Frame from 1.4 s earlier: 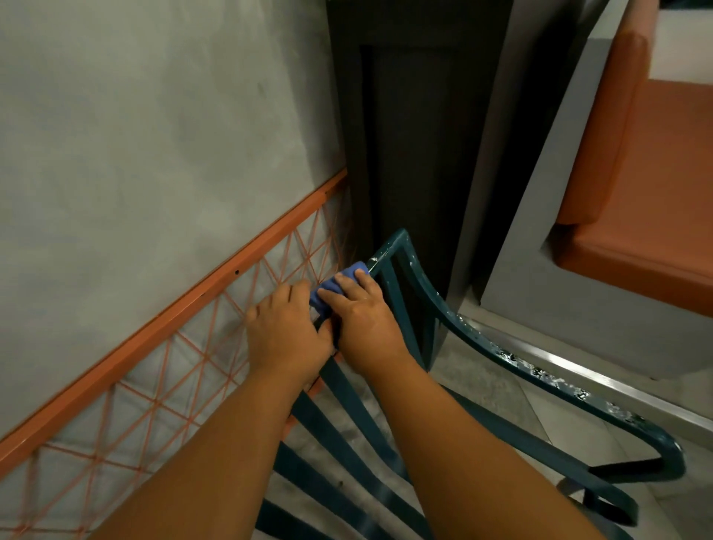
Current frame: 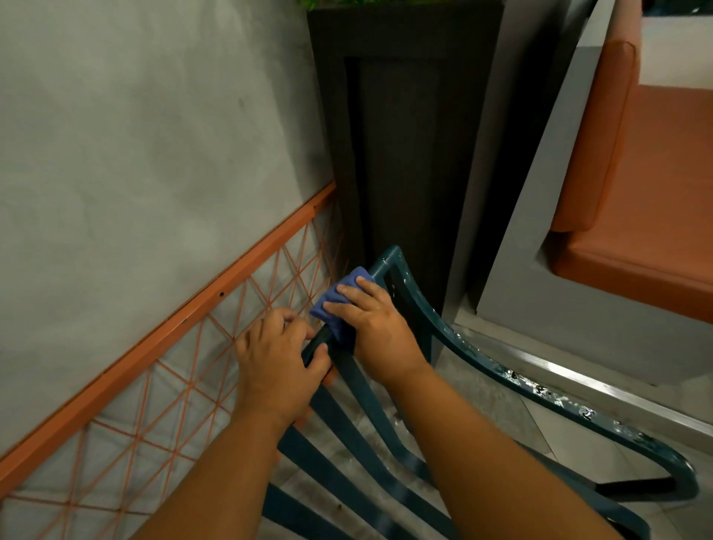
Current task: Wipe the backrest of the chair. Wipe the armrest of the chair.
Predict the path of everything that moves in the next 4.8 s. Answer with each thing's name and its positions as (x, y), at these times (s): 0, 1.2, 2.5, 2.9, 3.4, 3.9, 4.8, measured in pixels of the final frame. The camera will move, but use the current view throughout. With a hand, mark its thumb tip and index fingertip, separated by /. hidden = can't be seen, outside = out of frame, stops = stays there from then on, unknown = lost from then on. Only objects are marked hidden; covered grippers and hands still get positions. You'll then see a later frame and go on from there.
blue cleaning cloth: (341, 297) (357, 280) (383, 253) (380, 284) (389, 311) (424, 294) (388, 248)
left hand: (321, 348)/(310, 339) (321, 346)/(312, 339) (321, 345)/(311, 341) (321, 348)/(312, 344) (320, 346)/(311, 345) (365, 296)/(360, 286) (357, 305)/(353, 272)
right hand: (351, 327)/(330, 298) (358, 281)/(352, 268) (395, 264)/(383, 241) (377, 306)/(382, 275) (404, 309)/(398, 290) (430, 292)/(434, 269) (380, 276)/(373, 246)

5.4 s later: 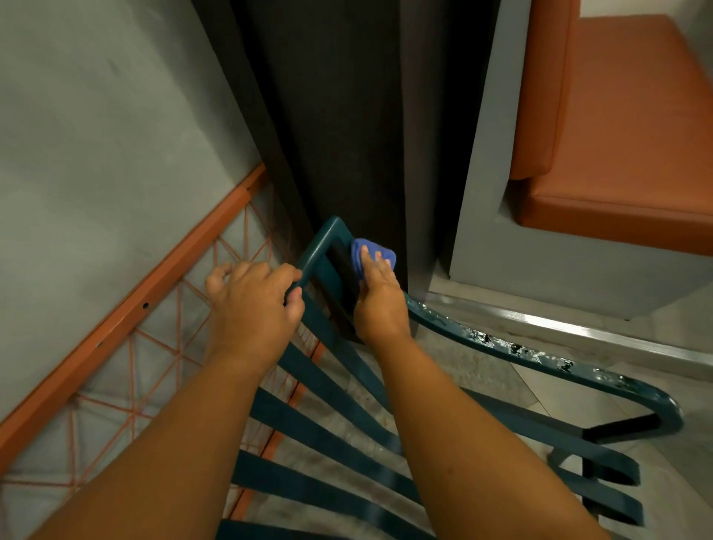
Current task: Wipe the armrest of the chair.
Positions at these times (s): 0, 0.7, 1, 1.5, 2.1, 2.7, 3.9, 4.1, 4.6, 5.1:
blue cleaning cloth: (373, 257) (378, 265) (388, 262) (415, 296) (405, 294) (423, 303) (492, 337) (514, 343) (498, 333) (478, 333)
left hand: (291, 289)/(292, 277) (292, 288)/(293, 279) (292, 288)/(293, 279) (291, 288)/(293, 278) (291, 288)/(290, 278) (364, 310)/(384, 269) (356, 318)/(383, 271) (359, 320)/(385, 271) (405, 333)/(424, 286) (433, 356)/(458, 318)
right hand: (369, 292)/(369, 246) (374, 304)/(372, 251) (389, 298)/(388, 246) (408, 327)/(408, 275) (411, 324)/(402, 276) (422, 337)/(418, 286) (490, 373)/(476, 321) (499, 370)/(493, 320) (510, 351)/(505, 316) (475, 345)/(482, 311)

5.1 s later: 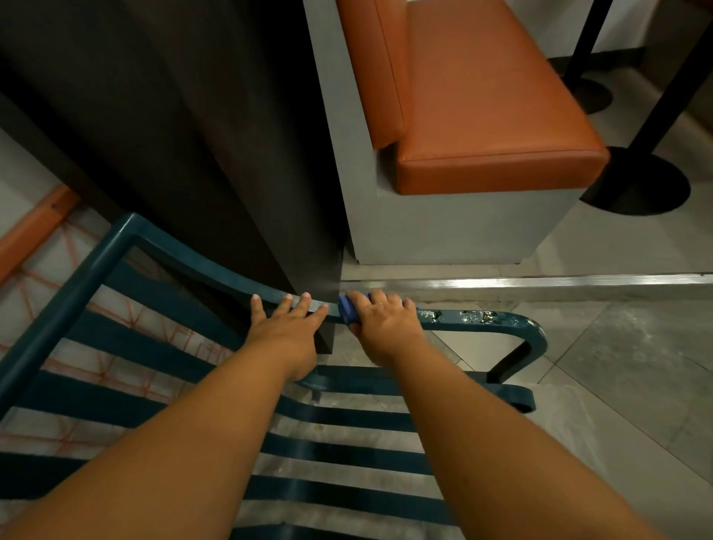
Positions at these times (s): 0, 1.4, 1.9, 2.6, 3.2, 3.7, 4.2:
blue cleaning cloth: (352, 308) (412, 315) (477, 319) (498, 316) (507, 317) (523, 327) (521, 328)
left hand: (303, 345)/(325, 297) (311, 359)/(334, 297) (377, 359)/(400, 300) stops
right hand: (351, 322)/(352, 285) (422, 334)/(406, 291) (472, 338)/(453, 290) (478, 312)/(472, 292) (483, 314)/(482, 298) (545, 314)/(530, 306) (539, 314)/(522, 303)

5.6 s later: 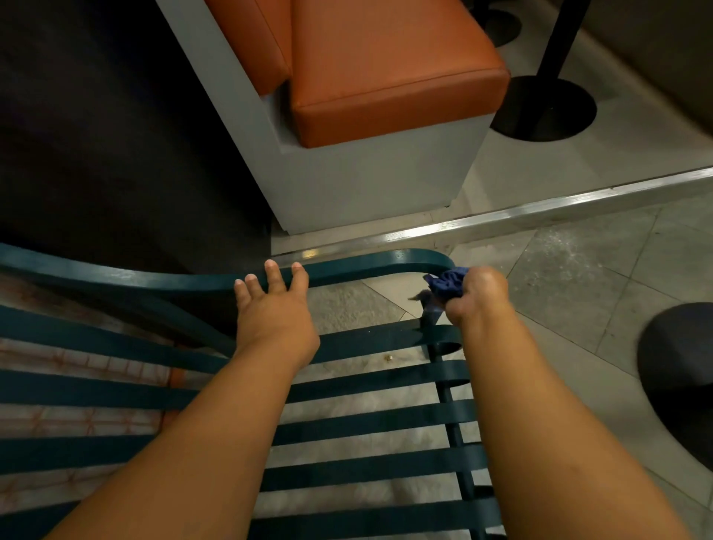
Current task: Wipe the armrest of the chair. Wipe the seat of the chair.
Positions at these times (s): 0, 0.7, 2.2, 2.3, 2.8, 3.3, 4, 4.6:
blue cleaning cloth: (444, 287) (458, 302) (449, 302) (444, 301) (447, 281) (355, 257) (373, 338) outside
left hand: (295, 327)/(295, 256) (292, 328)/(296, 255) (295, 341)/(296, 255) (294, 345)/(296, 256) (291, 339)/(296, 256) (291, 334)/(297, 254) (253, 393)/(248, 351) outside
right hand: (456, 281)/(446, 276) (473, 299)/(459, 292) (465, 291)/(443, 283) (463, 293)/(445, 285) (455, 264)/(439, 260) (344, 250)/(345, 250) (387, 315)/(360, 312) outside

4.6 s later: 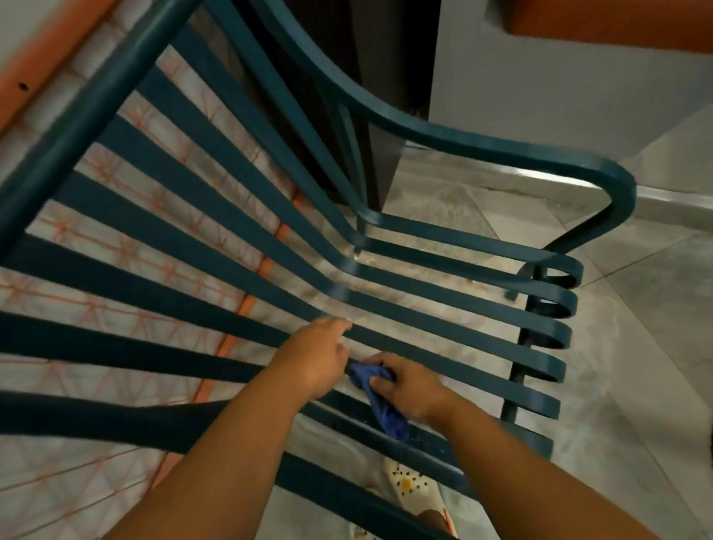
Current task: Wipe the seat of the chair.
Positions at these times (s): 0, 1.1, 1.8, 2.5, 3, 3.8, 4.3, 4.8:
blue cleaning cloth: (377, 394) (339, 404) (430, 446) (567, 476) (457, 411) (307, 321) (358, 331) (282, 326)
left hand: (346, 337)/(353, 317) (261, 368)/(277, 329) (329, 392)/(335, 365) (332, 396)/(341, 369) (321, 388)/(325, 366) (277, 369)/(273, 318) (279, 377)/(274, 320) (262, 346)/(258, 306)
right hand: (372, 377)/(363, 365) (365, 432)/(327, 412) (464, 473)/(416, 453) (579, 510)/(541, 465) (483, 467)/(448, 422) (316, 336)/(302, 316) (361, 351)/(348, 327) (276, 346)/(276, 331)

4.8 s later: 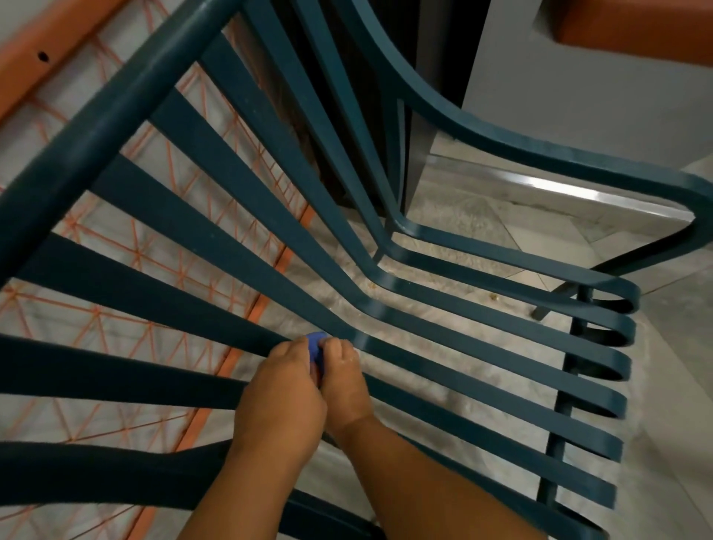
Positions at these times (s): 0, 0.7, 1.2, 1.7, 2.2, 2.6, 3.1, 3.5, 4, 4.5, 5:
blue cleaning cloth: (317, 346) (422, 326) (330, 274) (238, 198) (205, 222) (223, 148) (306, 168) (251, 30) (360, 154) (371, 223) (437, 278)
left hand: (305, 372)/(300, 324) (307, 371)/(300, 312) (286, 366)/(291, 323) (248, 348)/(242, 310) (186, 304)/(206, 287) (81, 105)/(90, 54) (162, 4)/outside outside/(163, 21) (221, 57)/(154, 31) (339, 194)/(337, 110) (318, 220)/(330, 155)
right hand: (311, 368)/(311, 351) (435, 314)/(432, 314) (326, 273)/(339, 248) (230, 202)/(239, 148) (203, 245)/(192, 194) (209, 134)/(228, 79) (293, 180)/(315, 145) (256, 19)/outside (370, 138)/(387, 128) (357, 235)/(377, 209) (435, 290)/(441, 268)

